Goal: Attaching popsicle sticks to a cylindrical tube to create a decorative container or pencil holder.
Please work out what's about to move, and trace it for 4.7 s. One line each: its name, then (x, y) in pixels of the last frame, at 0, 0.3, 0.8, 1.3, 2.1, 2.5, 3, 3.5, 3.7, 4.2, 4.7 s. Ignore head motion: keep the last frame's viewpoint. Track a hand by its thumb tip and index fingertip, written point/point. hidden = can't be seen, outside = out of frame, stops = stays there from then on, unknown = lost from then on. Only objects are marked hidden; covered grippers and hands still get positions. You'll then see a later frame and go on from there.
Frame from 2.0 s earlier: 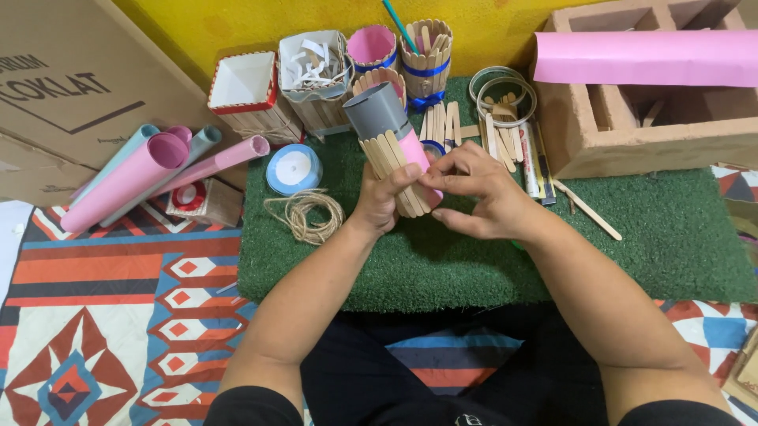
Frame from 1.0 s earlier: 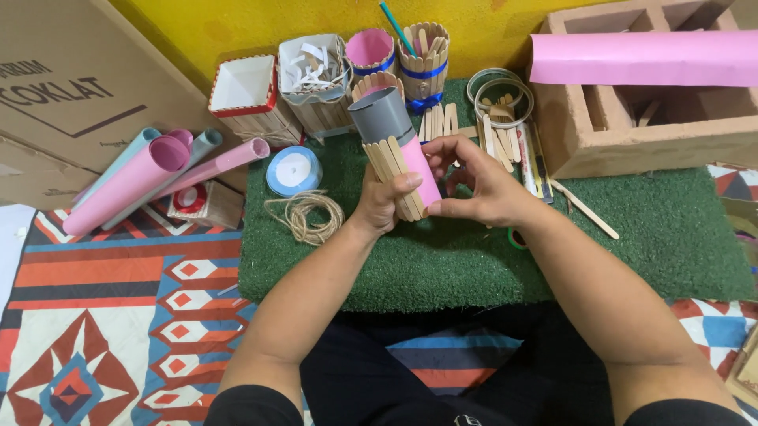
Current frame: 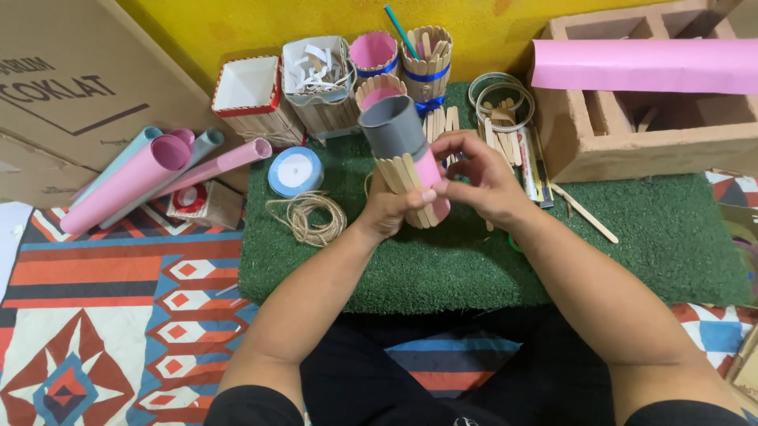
gray tube wrapped in pink paper and popsicle sticks: (405, 161) (414, 167) (417, 169) (400, 161) (369, 148) (385, 145) (397, 145) stops
wooden popsicle stick: hidden hidden hidden hidden (455, 128) (454, 130) (462, 107) (414, 164) stops
left hand: (444, 188)/(432, 166) (448, 199)/(434, 179) (445, 204)/(435, 185) (422, 200)/(423, 144) (406, 174)/(399, 130) (418, 173)/(411, 135) (425, 166)/(423, 143) (432, 162)/(421, 150) stops
right hand: (430, 190)/(432, 149) (429, 183)/(442, 155) (430, 185)/(454, 160) (415, 224)/(425, 139) (464, 131)/(468, 122) (456, 148)/(461, 147) (465, 137)/(467, 129) (430, 182)/(429, 172) (430, 184)/(429, 174) stops

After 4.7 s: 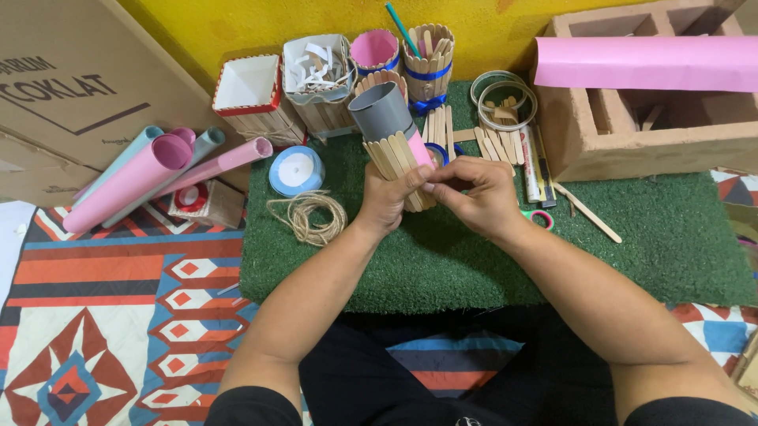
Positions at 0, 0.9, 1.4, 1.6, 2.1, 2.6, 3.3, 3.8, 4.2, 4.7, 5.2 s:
gray tube wrapped in pink paper and popsicle sticks: (393, 147) (396, 150) (399, 152) (400, 153) (399, 153) (417, 161) (408, 170) (419, 159) (427, 172) stops
left hand: (437, 163)/(424, 154) (436, 170)/(425, 152) (435, 185)/(422, 156) (433, 187)/(421, 150) (432, 187)/(421, 153) (453, 202)/(439, 163) (453, 209)/(442, 155) (445, 221)/(437, 143) (426, 190)/(428, 181) (427, 192)/(429, 185) (432, 197)/(429, 186)
right hand: (428, 187)/(429, 180) (420, 209)/(433, 153) (428, 185)/(424, 171) (427, 187)/(423, 174) (430, 185)/(427, 168) (417, 224)/(425, 177) (407, 228)/(426, 177) (420, 222)/(424, 187) (433, 245)/(424, 190) (431, 246)/(421, 193) (436, 245)/(422, 197)

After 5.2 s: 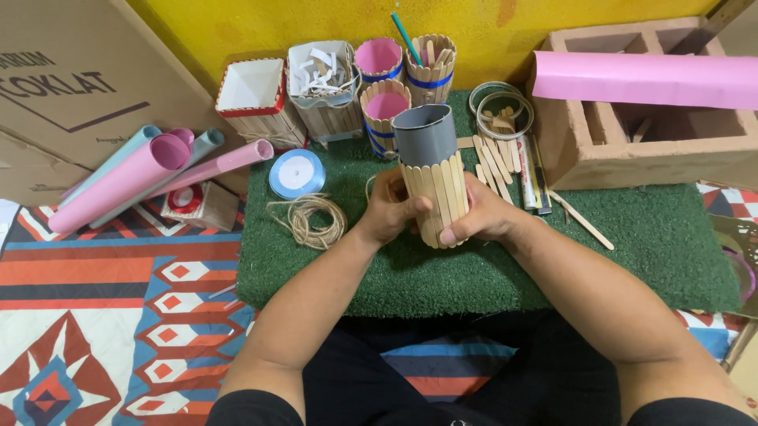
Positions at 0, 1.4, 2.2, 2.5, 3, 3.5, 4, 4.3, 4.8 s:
gray tube wrapped in pink paper and popsicle sticks: (431, 175) (382, 155) (397, 156) stops
wooden popsicle stick: hidden hidden (470, 126) (429, 173) (416, 178) stops
left hand: (434, 199)/(430, 189) (411, 180)/(411, 135) (399, 188)/(424, 138) (408, 187)/(419, 144) (432, 173)/(413, 150) stops
right hand: (438, 246)/(425, 199) (493, 133)/(483, 118) (473, 135)/(479, 138) (445, 178)/(445, 181) (427, 188)/(429, 183) stops

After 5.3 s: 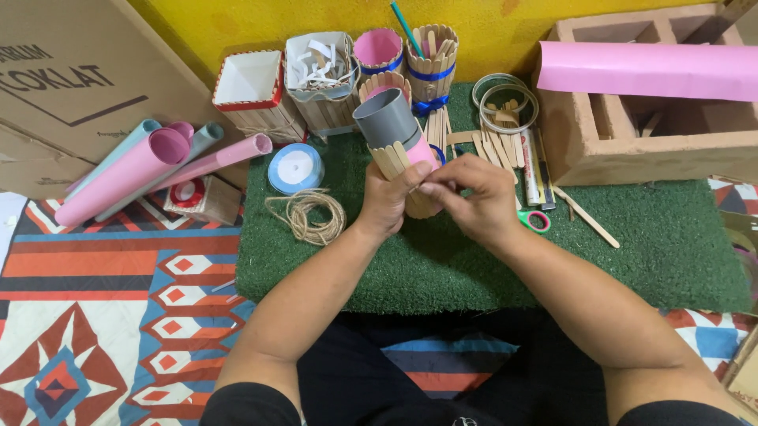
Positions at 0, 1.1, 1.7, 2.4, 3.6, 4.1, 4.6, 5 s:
gray tube wrapped in pink paper and popsicle sticks: (397, 151) (400, 157) (371, 144) (379, 143) (390, 145) (398, 147) stops
wooden popsicle stick: hidden hidden hidden (455, 138) (464, 128) (426, 168) stops
left hand: (439, 166)/(420, 151) (428, 180)/(418, 141) (407, 164)/(391, 124) (411, 167)/(403, 132) (417, 173)/(417, 139) (441, 178)/(425, 149) (442, 174)/(423, 148) (442, 171)/(424, 150)
right hand: (423, 185)/(427, 184) (412, 219)/(429, 152) (476, 123)/(470, 117) (462, 148)/(462, 150) (465, 138)/(471, 130) (434, 182)/(432, 172) stops

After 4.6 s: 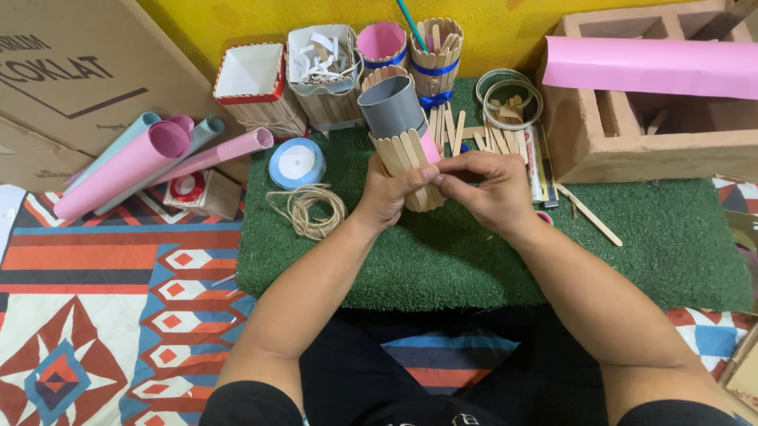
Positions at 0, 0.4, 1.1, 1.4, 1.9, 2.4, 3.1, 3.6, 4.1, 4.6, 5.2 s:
wooden popsicle stick: (458, 134) (458, 134) (458, 134) (458, 134) (466, 140) (469, 118) (424, 161) (426, 160) (424, 159) (424, 162) (425, 167)
left hand: (446, 171)/(427, 145) (447, 168)/(429, 146) (436, 168)/(425, 137) (433, 168)/(424, 139) (418, 162)/(419, 135) (416, 164)/(417, 137) (426, 168)/(423, 140) stops
right hand: (435, 181)/(434, 169) (436, 180)/(436, 169) (436, 183)/(439, 170) (427, 198)/(441, 185) (463, 153)/(470, 154) (472, 139)/(476, 137) (431, 179)/(432, 171) (431, 177)/(432, 171) (431, 179)/(432, 168) (430, 178)/(431, 171) (425, 182)/(441, 167)

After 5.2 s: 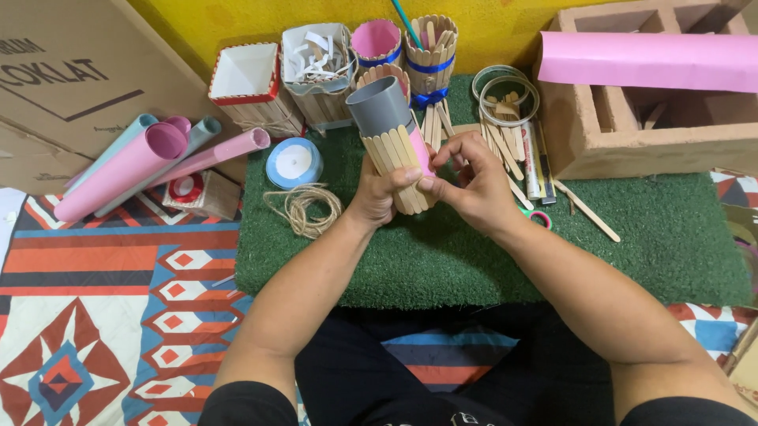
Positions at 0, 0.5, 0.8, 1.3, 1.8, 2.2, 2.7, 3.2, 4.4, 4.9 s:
wooden popsicle stick: hidden hidden hidden hidden (452, 129) (457, 132) (417, 167) (416, 167) (407, 170) (408, 174)
left hand: (420, 169)/(415, 142) (425, 183)/(425, 143) (427, 192)/(430, 136) (417, 189)/(421, 133) (404, 169)/(402, 125) (415, 172)/(408, 128) (429, 176)/(412, 141) (431, 174)/(411, 144) (415, 174)/(415, 150) (417, 179)/(412, 144)
right hand: (419, 179)/(435, 164) (414, 208)/(439, 125) (420, 220)/(420, 177) (420, 221)/(415, 160) (453, 147)/(461, 140) (459, 146)/(461, 141) (427, 174)/(425, 170) (424, 175)/(424, 171) (415, 200)/(413, 185) (421, 190)/(430, 160)

